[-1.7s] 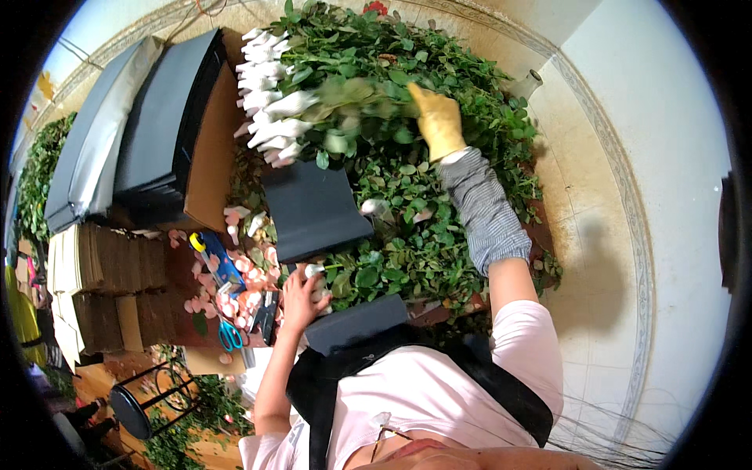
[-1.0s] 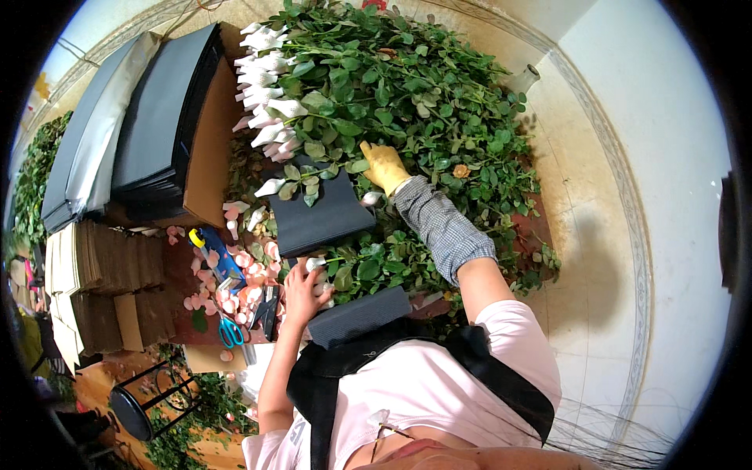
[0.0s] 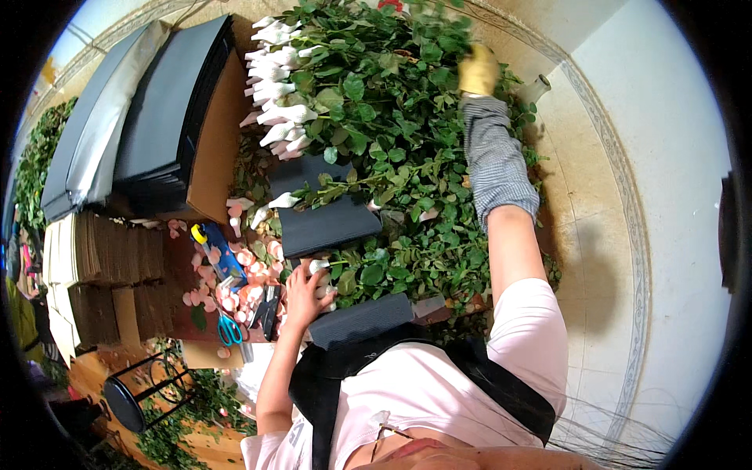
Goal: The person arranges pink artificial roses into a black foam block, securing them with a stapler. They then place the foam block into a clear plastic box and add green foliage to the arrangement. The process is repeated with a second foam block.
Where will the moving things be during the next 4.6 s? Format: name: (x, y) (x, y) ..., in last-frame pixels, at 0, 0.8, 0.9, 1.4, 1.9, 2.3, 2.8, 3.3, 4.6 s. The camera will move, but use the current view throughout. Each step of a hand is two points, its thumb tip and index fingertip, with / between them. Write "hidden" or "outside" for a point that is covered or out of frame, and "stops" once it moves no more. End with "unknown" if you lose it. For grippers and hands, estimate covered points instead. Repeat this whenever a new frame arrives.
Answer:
long-stemmed pink rose: (417, 41) (398, 250) (392, 248) (372, 249) stops
white foam net sleeves: (322, 282) (322, 282) (322, 282) (321, 297) (270, 293) (286, 289) (296, 289) (299, 270) (274, 368)
left hand: (332, 294)/(324, 271) (332, 291)/(324, 274) (331, 292)/(324, 273) (327, 307)/(316, 314) (276, 296)/(280, 305) (269, 296)/(273, 295) (296, 281)/(294, 285) (305, 268)/(298, 269) (265, 336)/(254, 327)
right hand: (471, 56)/(472, 48) (425, 248)/(420, 240) (418, 254)/(414, 245) (351, 302)/(351, 294) (348, 303)/(347, 294) (351, 292)/(351, 284) (342, 278)/(342, 272) (346, 265)/(346, 263) (339, 272)/(335, 260)

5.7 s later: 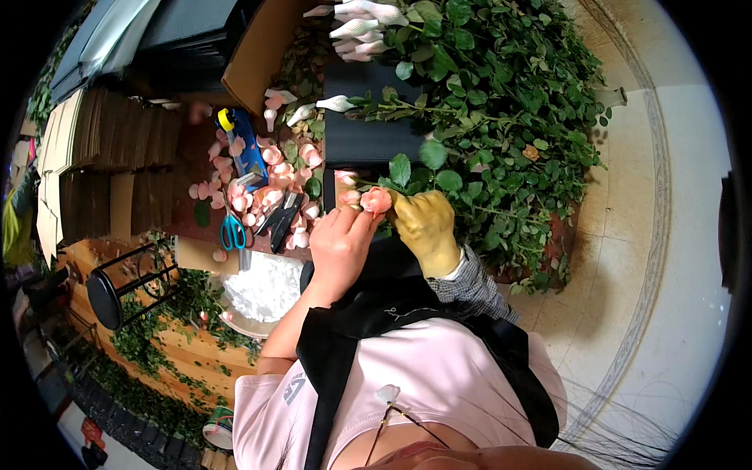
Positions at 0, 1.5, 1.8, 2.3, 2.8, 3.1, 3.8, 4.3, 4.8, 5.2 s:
left hand: (376, 217)/(366, 220) (298, 200)/(293, 205) (306, 221)/(308, 221) (347, 232)/(348, 213) (347, 233)/(345, 215) (349, 232)/(347, 213) (349, 196)/(335, 181) (348, 198)/(334, 183) (361, 206)/(352, 199) (378, 219)/(361, 211)
right hand: (391, 207)/(388, 192) (374, 185)/(382, 182) (369, 214)/(367, 203) (363, 217)/(368, 212) (357, 202)/(362, 196) (369, 203)/(370, 191) (373, 192)/(370, 178) (363, 195)/(358, 180) (368, 196)/(367, 182) (421, 152)/(426, 121)

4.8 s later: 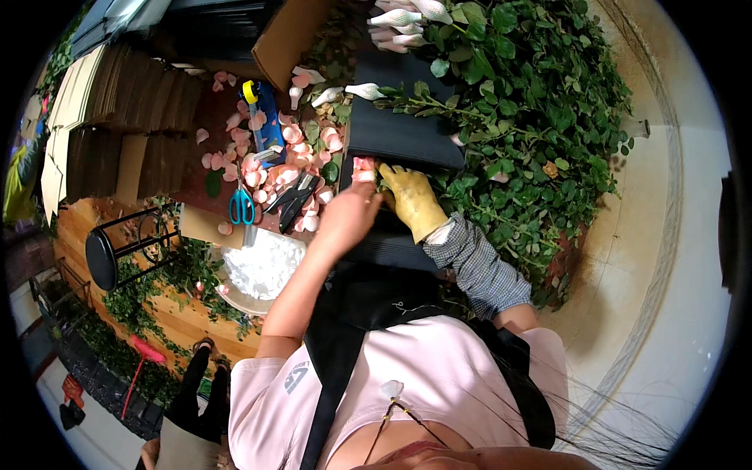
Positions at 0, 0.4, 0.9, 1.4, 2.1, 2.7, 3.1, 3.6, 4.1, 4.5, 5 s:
black corrugated paper sheet: (403, 120) (403, 120) (447, 107) (411, 214) (394, 232) (383, 244) (388, 247) (383, 222) (415, 211) (422, 238) (422, 238)
small brown cardboard piece: hidden hidden hidden hidden (149, 145) (369, 195) (370, 196) (377, 190) (419, 195) stops
long-stemmed rose with white net sleeve: hidden hidden hidden hidden hidden hidden hidden hidden (496, 129) (412, 194) (423, 224)
left hand: (377, 197)/(369, 189) (392, 213)/(375, 202) (392, 215)/(374, 204) (329, 228)/(323, 212) (171, 157)/(122, 146) (360, 181)/(345, 185) (373, 283)/(395, 271) (366, 211)/(354, 205) (367, 213)/(359, 203) (364, 191)/(367, 189) (365, 213)/(369, 199)
right hand: (385, 188)/(386, 174) (446, 152)/(456, 122) (546, 181)/(530, 148) (390, 208)/(377, 171) (386, 210)/(378, 173) (382, 192)/(386, 170) (369, 215)/(366, 170) (372, 210)/(366, 175) (495, 139)/(493, 131) (501, 222)/(494, 214) (503, 171)/(513, 148)

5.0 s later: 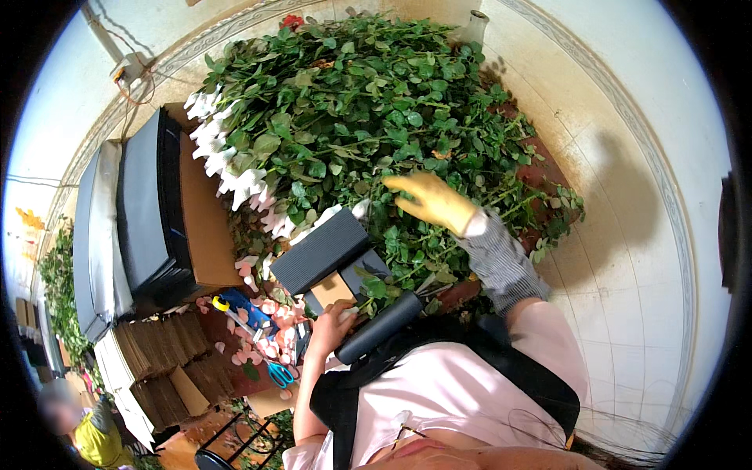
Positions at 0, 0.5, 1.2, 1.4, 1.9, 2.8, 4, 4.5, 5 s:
long-stemmed rose with white net sleeve: (335, 168) (317, 221) (394, 269) (398, 268) (389, 279) stops
long-stemmed rose with white net sleeve: hidden hidden hidden hidden (334, 128) (334, 128) (398, 249) (391, 256) (391, 265)
left hand: (353, 317)/(349, 306) (351, 323)/(343, 307) (347, 319)/(342, 300) (349, 321)/(343, 303) (356, 319)/(346, 302) (358, 318)/(348, 302) (355, 310)/(344, 289) (358, 314)/(339, 289) (362, 317)/(339, 294)
right hand: (399, 204)/(389, 183) (370, 172)/(359, 176) (433, 253)/(422, 251) (427, 257)/(415, 248) (413, 232)/(401, 213) (360, 140)/(352, 121) (442, 230)/(431, 231) (430, 243)/(419, 232) (431, 239)/(428, 232)

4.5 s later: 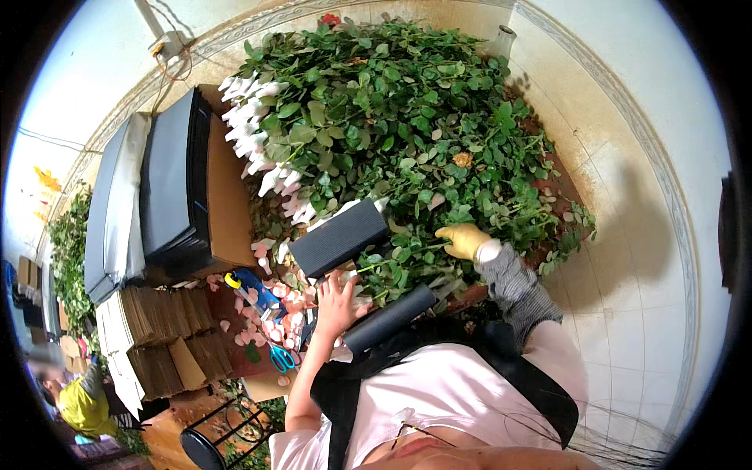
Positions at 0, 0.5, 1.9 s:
right hand: (448, 244)/(438, 232) (450, 239)/(447, 231) (436, 252)/(430, 234)

